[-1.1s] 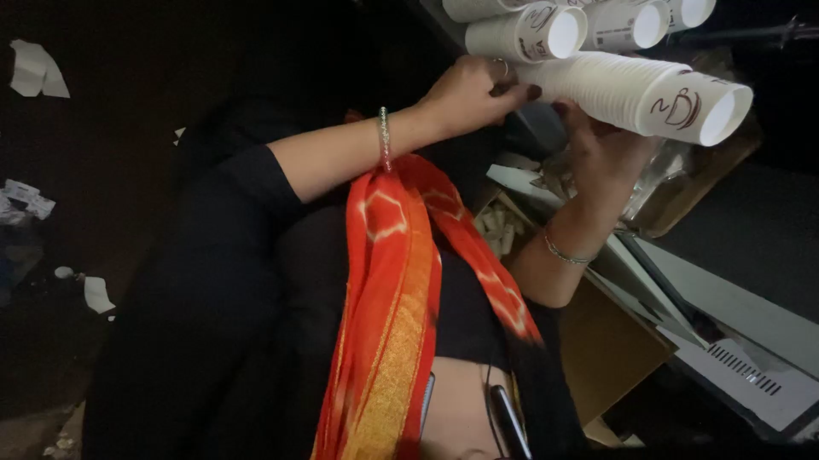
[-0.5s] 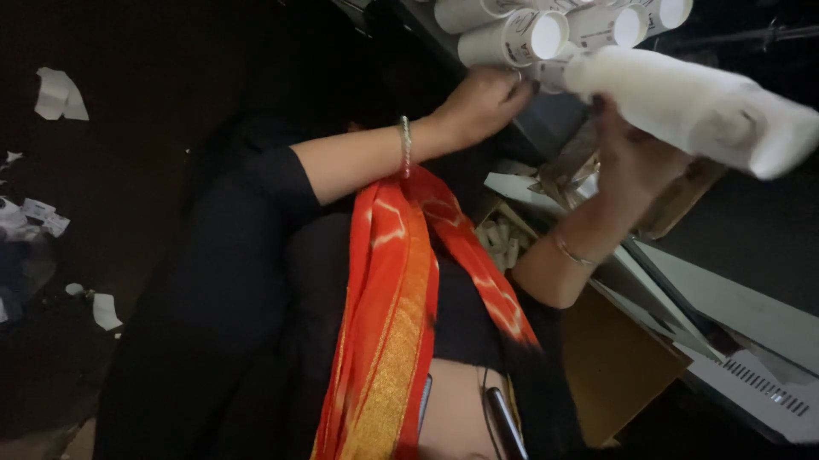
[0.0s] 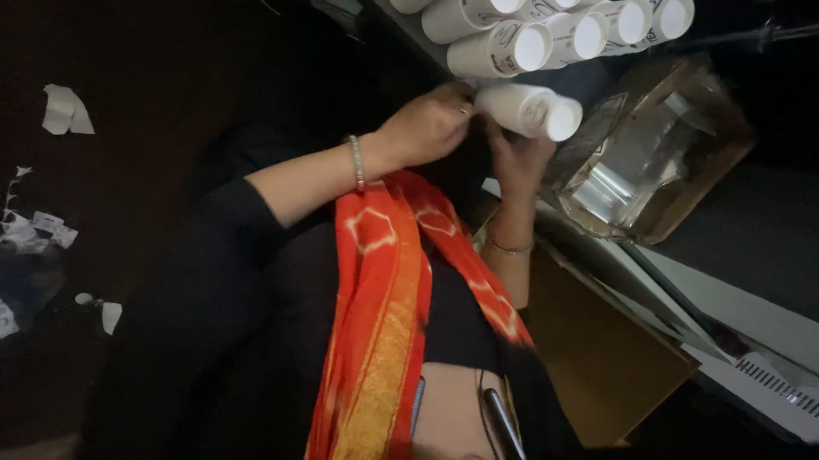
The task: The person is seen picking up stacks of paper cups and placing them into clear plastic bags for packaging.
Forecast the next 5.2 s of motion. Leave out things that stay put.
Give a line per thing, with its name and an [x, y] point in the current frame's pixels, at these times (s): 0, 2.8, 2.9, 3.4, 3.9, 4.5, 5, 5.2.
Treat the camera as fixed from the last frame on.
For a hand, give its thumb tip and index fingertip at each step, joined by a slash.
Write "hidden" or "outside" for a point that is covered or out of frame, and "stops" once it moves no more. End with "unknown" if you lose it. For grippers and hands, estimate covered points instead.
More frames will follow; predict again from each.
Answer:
stack of white paper cups: [527, 111] [664, 72] stops
left hand: [467, 124]/[474, 115] [330, 213]/[319, 213] [333, 207]/[321, 205] [426, 129]/[406, 126] [398, 161]/[383, 127] [383, 180]/[371, 134] [348, 199]/[355, 163] [353, 196]/[357, 177]

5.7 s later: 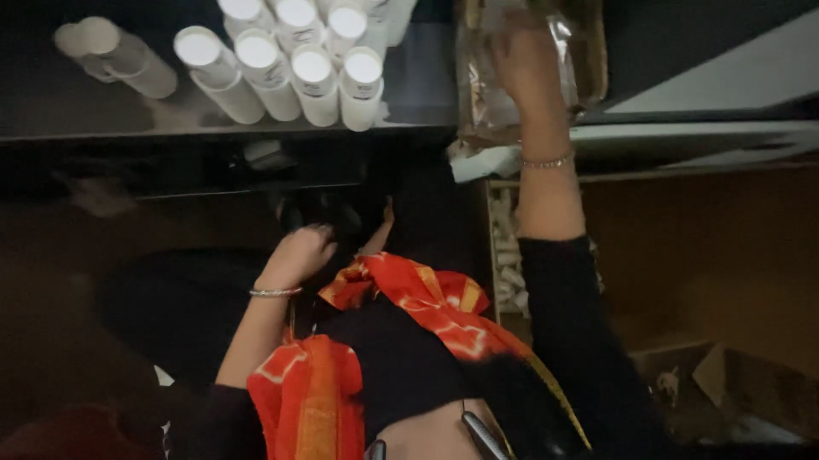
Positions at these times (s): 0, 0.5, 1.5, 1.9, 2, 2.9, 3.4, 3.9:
stack of white paper cups: [362, 89] [362, 89] [362, 89] [362, 89] [362, 89] [390, 210] [544, 139] hidden
clear plastic bag: [518, 70] [515, 88] [424, 190] [442, 114] [444, 81] [386, 199] [542, 141] hidden
left hand: [334, 247]/[331, 239] [379, 199]/[381, 201] [409, 164]/[408, 169] [392, 124]/[404, 113] [379, 94]/[391, 77] [387, 194]/[388, 175] [337, 169]/[342, 168] [364, 188]/[369, 186]
right hand: [503, 43]/[498, 41] [521, 95]/[525, 90] [417, 150]/[429, 153] [471, 65]/[473, 66] [472, 13]/[472, 19] [384, 107]/[382, 101] [537, 148]/[542, 139] [522, 24]/[514, 41]

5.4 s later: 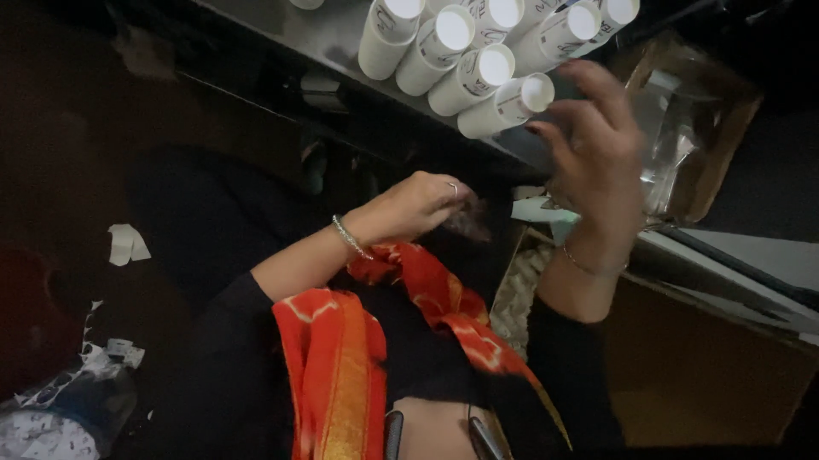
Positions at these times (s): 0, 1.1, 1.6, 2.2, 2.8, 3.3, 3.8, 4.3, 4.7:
stack of white paper cups: [507, 106] [507, 106] [454, 177] [453, 258] [566, 276] hidden hidden hidden hidden
clear plastic bag: [466, 221] [503, 191] [455, 182] [462, 241] [565, 275] hidden hidden hidden hidden
left hand: [459, 208]/[476, 200] [477, 194]/[479, 186] [430, 152]/[434, 149] [456, 248]/[468, 224] [462, 219]/[467, 220] [471, 230]/[471, 231] [471, 227]/[466, 228] [455, 219]/[451, 221] [424, 215]/[422, 219]
right hand: [527, 128]/[550, 120] [526, 148]/[525, 150] [474, 139]/[478, 131] [521, 170]/[528, 169] [554, 272]/[562, 266] [580, 323]/[590, 319] [563, 317]/[574, 310] [551, 309]/[560, 302] [522, 289]/[529, 280]

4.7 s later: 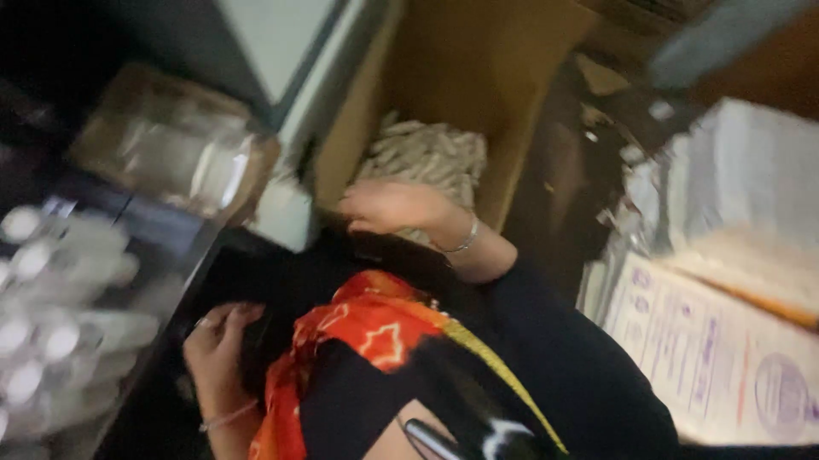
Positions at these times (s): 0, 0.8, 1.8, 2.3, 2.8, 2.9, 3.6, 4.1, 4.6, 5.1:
stack of white paper cups: outside outside outside outside outside outside outside [38, 273] [26, 301] [26, 301]
clear plastic bag: hidden hidden [204, 183] [201, 179] [199, 161] [194, 160] [177, 290] [202, 285] [180, 294] [211, 276]
left hand: [236, 310]/[244, 308] [219, 338]/[223, 332] [169, 309]/[169, 304] [177, 298]/[175, 291] [210, 299]/[213, 297] [213, 287]/[221, 289] [125, 281]/[145, 271] [184, 287]/[182, 275] [155, 283]/[117, 264] [169, 283]/[176, 281]
right hand: [353, 230]/[349, 215] [162, 177]/[164, 174] [166, 245]/[144, 216] [167, 226]/[149, 210] [164, 204]/[131, 194] [164, 183]/[138, 173] [158, 265]/[140, 259] [50, 238]/outside [146, 286]/[122, 282] [155, 265]/[164, 255]

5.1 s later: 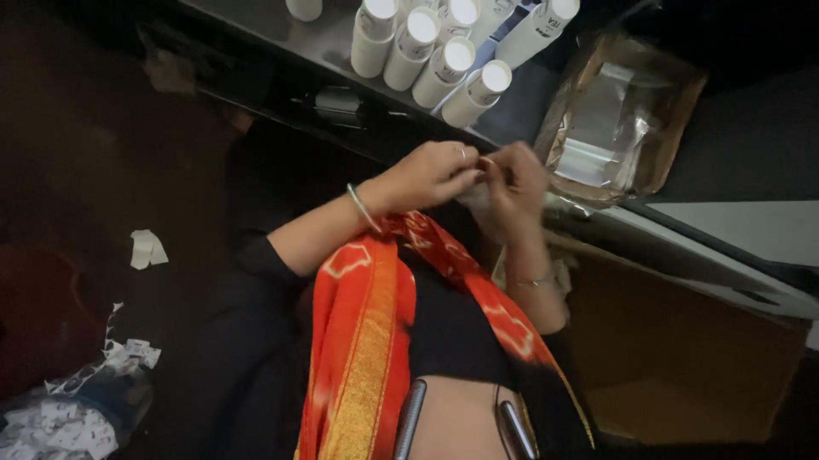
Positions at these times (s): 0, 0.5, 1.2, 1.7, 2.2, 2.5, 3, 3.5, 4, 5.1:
stack of white paper cups: [477, 93] [477, 93] [446, 213] [450, 230] hidden hidden hidden hidden hidden hidden
stack of white paper cups: [537, 32] [537, 32] [537, 32] [537, 32] [537, 32] [537, 32] [537, 32] [537, 32] [516, 46] [457, 100]
clear plastic bag: [480, 198] [510, 120] [448, 205] [452, 223] hidden hidden hidden hidden hidden hidden
clear plastic bag: hidden hidden hidden hidden hidden [580, 137] [565, 128] [511, 160] [450, 219] [464, 198]
left hand: [474, 172]/[466, 174] [461, 119]/[472, 116] [464, 128]/[469, 119] [460, 200]/[457, 186] [461, 182]/[461, 179] [453, 179]/[454, 177] [455, 179]/[452, 183] [495, 138]/[500, 139] [455, 188]/[451, 190] [452, 168]/[452, 181]
right hand: [482, 158]/[488, 162] [525, 70]/[529, 74] [477, 152]/[474, 149] [469, 217]/[484, 203] [570, 114]/[574, 112] [566, 120]/[566, 106] [544, 124]/[549, 113] [529, 163]/[527, 166] [524, 39]/[550, 25] [469, 170]/[476, 175]

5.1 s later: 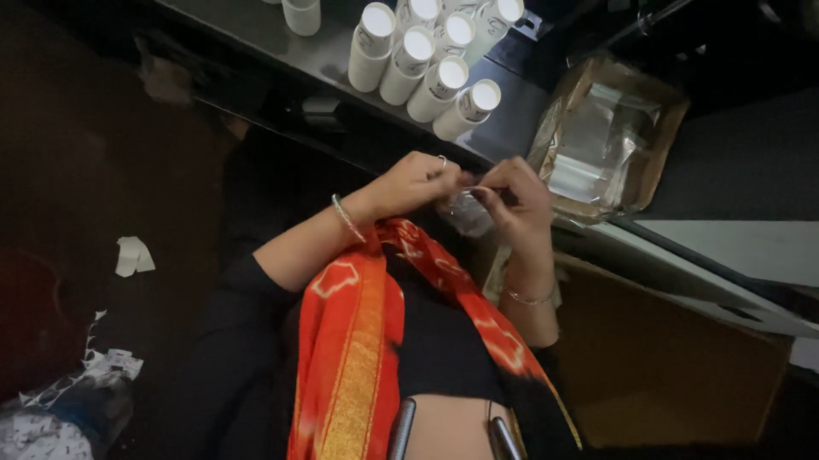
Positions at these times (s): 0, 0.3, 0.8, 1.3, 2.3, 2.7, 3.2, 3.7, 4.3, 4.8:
stack of white paper cups: [467, 110] [467, 110] [473, 130] [427, 216] hidden hidden hidden hidden hidden hidden
stack of white paper cups: [493, 28] [493, 28] [493, 28] [493, 28] [493, 28] [493, 28] [493, 28] [493, 28] [476, 114] [473, 107]
clear plastic bag: [468, 211] [463, 217] [475, 131] [429, 208] hidden hidden hidden hidden hidden hidden
clear plastic bag: hidden hidden hidden hidden hidden [568, 124] [486, 194] [450, 214] [442, 214] [466, 212]
left hand: [458, 181]/[456, 194] [462, 199]/[451, 195] [444, 129]/[445, 121] [442, 132]/[449, 125] [453, 189]/[451, 188] [440, 176]/[440, 177] [482, 160]/[484, 162] [426, 139]/[426, 146] [441, 203]/[445, 201] [462, 178]/[486, 157]
right hand: [475, 184]/[482, 189] [466, 160]/[472, 167] [483, 110]/[479, 107] [452, 160]/[453, 157] [549, 134]/[549, 132] [558, 128]/[559, 119] [504, 190]/[501, 184] [488, 108]/[492, 101] [486, 122]/[507, 102] [481, 190]/[485, 183]

